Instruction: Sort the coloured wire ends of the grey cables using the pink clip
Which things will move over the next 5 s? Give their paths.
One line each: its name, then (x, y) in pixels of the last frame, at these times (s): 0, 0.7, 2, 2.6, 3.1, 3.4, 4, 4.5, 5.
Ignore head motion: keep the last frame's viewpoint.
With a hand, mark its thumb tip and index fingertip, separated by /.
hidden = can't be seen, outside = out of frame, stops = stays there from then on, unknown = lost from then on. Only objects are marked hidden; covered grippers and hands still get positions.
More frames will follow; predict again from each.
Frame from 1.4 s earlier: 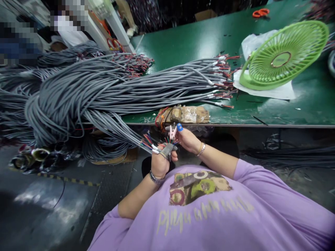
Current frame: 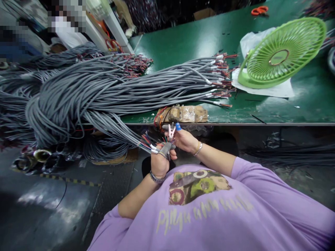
left hand: (170, 143)/(171, 147) (170, 144)/(171, 148) (169, 142)/(170, 147) (167, 148)/(169, 152) (172, 151)/(174, 155) (171, 150)/(174, 154) (175, 150)/(177, 156) (169, 147)/(172, 151) (168, 147)/(171, 151)
right hand: (175, 121)/(168, 131) (174, 119)/(168, 129) (173, 122)/(168, 129) (172, 142)/(171, 144) (170, 149)/(173, 149) (170, 148)/(173, 147) (169, 148)/(174, 147) (172, 145)/(174, 146) (170, 145)/(175, 146)

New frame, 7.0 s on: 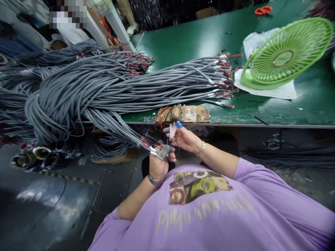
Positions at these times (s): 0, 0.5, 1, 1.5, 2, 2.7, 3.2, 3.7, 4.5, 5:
right hand: (174, 122)/(169, 132) (172, 124)/(170, 132) (172, 122)/(169, 129) (174, 122)/(170, 132) (173, 123)/(169, 132) (176, 120)/(169, 129) (172, 126)/(170, 132) (169, 143)/(172, 143) (176, 128)/(174, 137) (176, 121)/(171, 132)

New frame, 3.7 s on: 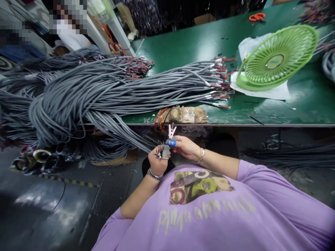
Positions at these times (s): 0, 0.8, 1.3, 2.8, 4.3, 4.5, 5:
left hand: (168, 147)/(168, 151) (163, 146)/(167, 147) (169, 142)/(171, 144) (165, 146)/(169, 149) (175, 156)/(175, 162) (170, 153)/(172, 158) (176, 156)/(176, 164)
right hand: (168, 143)/(171, 143) (174, 129)/(172, 137) (175, 121)/(169, 133) (178, 130)/(176, 137) (172, 153)/(176, 152) stops

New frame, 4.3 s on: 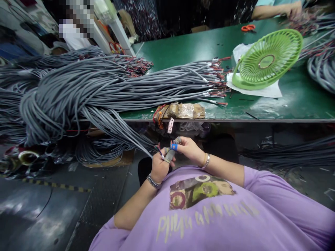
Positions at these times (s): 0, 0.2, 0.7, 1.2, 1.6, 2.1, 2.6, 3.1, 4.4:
left hand: (174, 151)/(173, 158) (168, 147)/(170, 153) (174, 152)/(174, 160) (169, 149)/(171, 157) (161, 147)/(164, 153) (176, 151)/(174, 158) (174, 149)/(172, 152) (171, 147)/(172, 154) (166, 144)/(167, 150)
right hand: (170, 147)/(175, 147) (170, 149)/(174, 148) (169, 149)/(173, 148) (169, 147)/(171, 148) (174, 139)/(174, 142) (168, 140)/(172, 142) (167, 145)/(172, 144) (167, 144)/(171, 144) (165, 142)/(167, 141)

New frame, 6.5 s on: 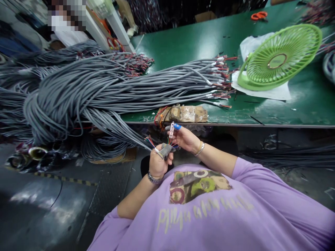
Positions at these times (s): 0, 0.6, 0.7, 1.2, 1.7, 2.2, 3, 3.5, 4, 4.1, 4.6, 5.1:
left hand: (170, 145)/(171, 152) (172, 143)/(172, 150) (171, 143)/(172, 150) (171, 144)/(171, 152) (169, 143)/(171, 150) (171, 143)/(172, 149) (168, 144)/(169, 149) (169, 141)/(170, 146) (170, 143)/(172, 149) (170, 143)/(172, 149) (169, 147)/(171, 152) (178, 150)/(178, 158)
right hand: (173, 122)/(168, 129) (175, 119)/(169, 131) (175, 118)/(169, 129) (176, 118)/(168, 129) (173, 122)/(169, 129) (172, 121)/(168, 128) (173, 126)/(167, 130) (173, 121)/(169, 130) (172, 122)/(169, 129) (173, 122)/(169, 129) (172, 127)/(169, 138) (170, 148)/(173, 147)

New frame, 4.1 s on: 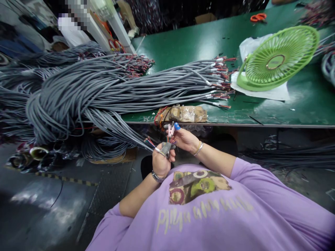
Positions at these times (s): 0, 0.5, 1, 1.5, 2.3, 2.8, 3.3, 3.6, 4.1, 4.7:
left hand: (169, 143)/(172, 148) (169, 146)/(171, 151) (177, 150)/(178, 158) (172, 147)/(174, 153) (169, 145)/(172, 151) (171, 141)/(174, 147) (167, 144)/(170, 149) (166, 141)/(169, 146) (169, 142)/(171, 146) (173, 148)/(174, 153)
right hand: (172, 122)/(168, 129) (172, 127)/(169, 138) (170, 148)/(173, 146) (174, 138)/(175, 141) (175, 124)/(171, 134) (173, 118)/(167, 129) (173, 120)/(167, 129) (174, 121)/(169, 131) (174, 117)/(168, 128) (174, 139)/(175, 143)

